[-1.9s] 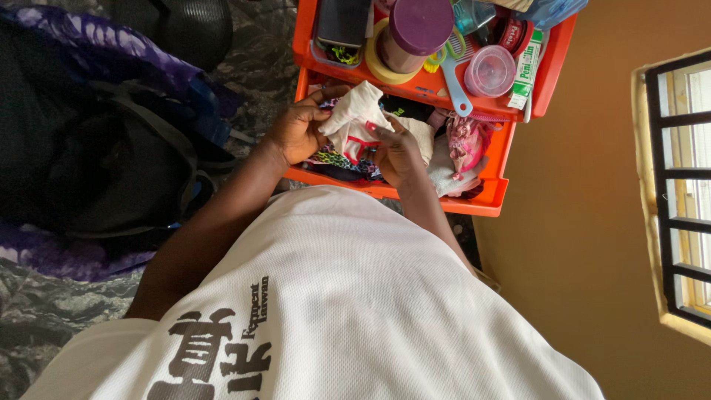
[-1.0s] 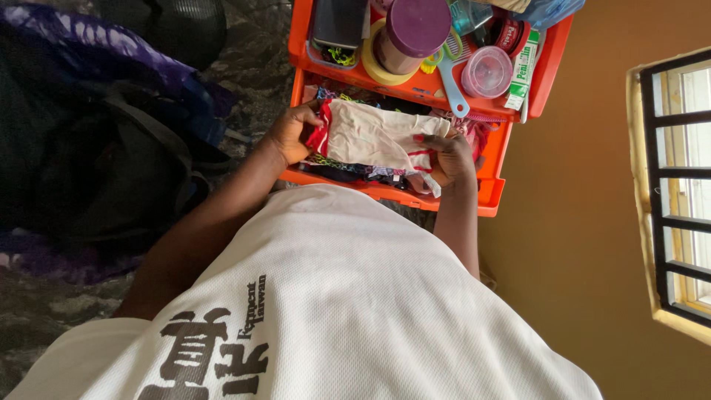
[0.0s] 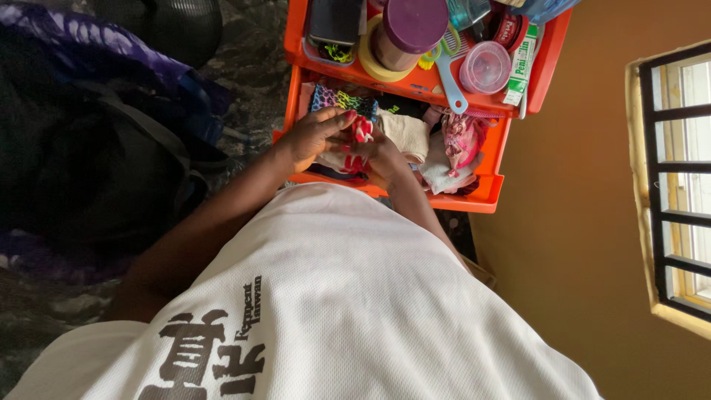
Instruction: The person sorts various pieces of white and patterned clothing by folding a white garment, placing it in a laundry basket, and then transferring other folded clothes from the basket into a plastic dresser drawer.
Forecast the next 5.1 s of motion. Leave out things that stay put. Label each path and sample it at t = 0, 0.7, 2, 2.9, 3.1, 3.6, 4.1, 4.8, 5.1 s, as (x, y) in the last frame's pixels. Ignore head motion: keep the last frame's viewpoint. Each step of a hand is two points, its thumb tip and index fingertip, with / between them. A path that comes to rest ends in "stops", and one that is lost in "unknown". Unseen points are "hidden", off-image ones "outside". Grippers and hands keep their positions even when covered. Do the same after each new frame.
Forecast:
white garment with red trim: (351, 147) (332, 97) (333, 93) (291, 121) stops
folded white garment with pink-red trim: hidden hidden hidden hidden hidden hidden hidden (107, 165) (125, 163)
left hand: (348, 113)/(357, 119) (341, 147)/(337, 95) (345, 160)/(338, 91) (238, 155)/(233, 139) (202, 182)/(195, 166) (116, 198)/(104, 193) (85, 162)/(78, 165) (93, 162)/(113, 159) (111, 175)/(144, 158)
right hand: (348, 146)/(349, 121) (344, 75)/(336, 74) (355, 121)/(373, 91) (322, 150)/(326, 137) (278, 140)/(279, 127) (123, 211)/(124, 195) (155, 212)/(162, 208) (154, 173)/(158, 168) (133, 168)/(128, 158)

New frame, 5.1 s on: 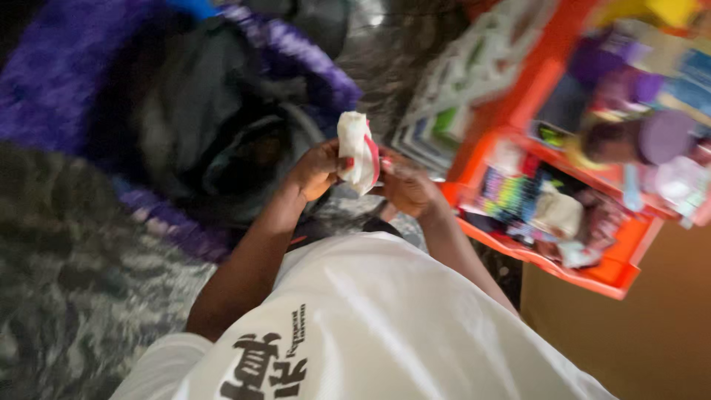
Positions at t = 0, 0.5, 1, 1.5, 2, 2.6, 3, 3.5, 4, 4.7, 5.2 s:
folded white garment with pink-red trim: (357, 152) (468, 196) (508, 164) hidden hidden (490, 171) stops
mustard yellow garment: (242, 138) (242, 138) (242, 138) (242, 138) (242, 138) (242, 138) (242, 138) (242, 138) (254, 145) (276, 157) (413, 202)
left hand: (349, 162)/(363, 150) (461, 210)/(456, 190) (476, 213)/(508, 166) (465, 205)/(491, 154) (459, 200)/(472, 150) (469, 202)/(477, 179) (356, 183)/(354, 169) (229, 162)/(223, 156) (247, 145)/(246, 140) (264, 160)/(267, 145) (405, 195)/(408, 178)
right hand: (387, 163)/(363, 149) (470, 187)/(473, 171) (514, 155)/(526, 155) (496, 158)/(497, 154) (494, 148)/(498, 143) (484, 183)/(515, 164) (397, 170)/(404, 150) (266, 193)/(266, 179) (286, 202)/(293, 193) (305, 171)/(312, 140) (413, 207)/(412, 190)

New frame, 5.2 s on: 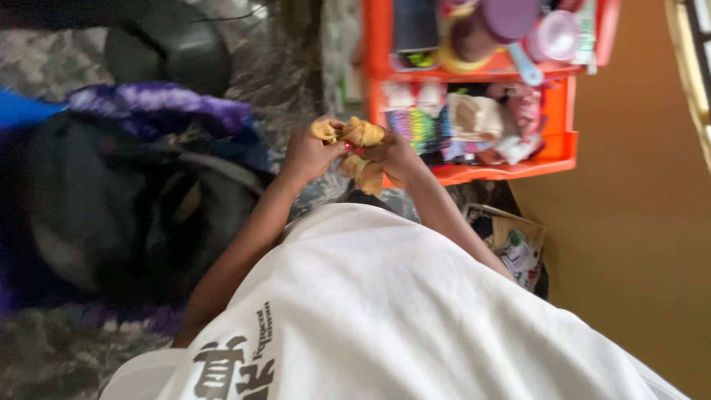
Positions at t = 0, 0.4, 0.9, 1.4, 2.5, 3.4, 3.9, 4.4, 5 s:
mustard yellow garment: (358, 149) (453, 111) hidden hidden hidden hidden hidden hidden hidden
plain cream-white folded garment: hidden hidden hidden hidden hidden hidden hidden (199, 223) (311, 155)
left hand: (346, 145)/(342, 129) (406, 148)/(408, 122) (424, 150)/(429, 125) (436, 143)/(466, 95) (363, 147)/(352, 112) (156, 226)/(164, 226) (164, 235)/(177, 230) (165, 226)/(175, 217) (319, 183)/(301, 136)
right hand: (359, 153)/(352, 139) (463, 114)/(465, 100) (465, 64)/(463, 57) (439, 66)/(442, 58) (412, 113)/(411, 100) (214, 222)/(214, 217) (200, 223)/(205, 216) (206, 201)/(201, 190) (320, 165)/(304, 142)

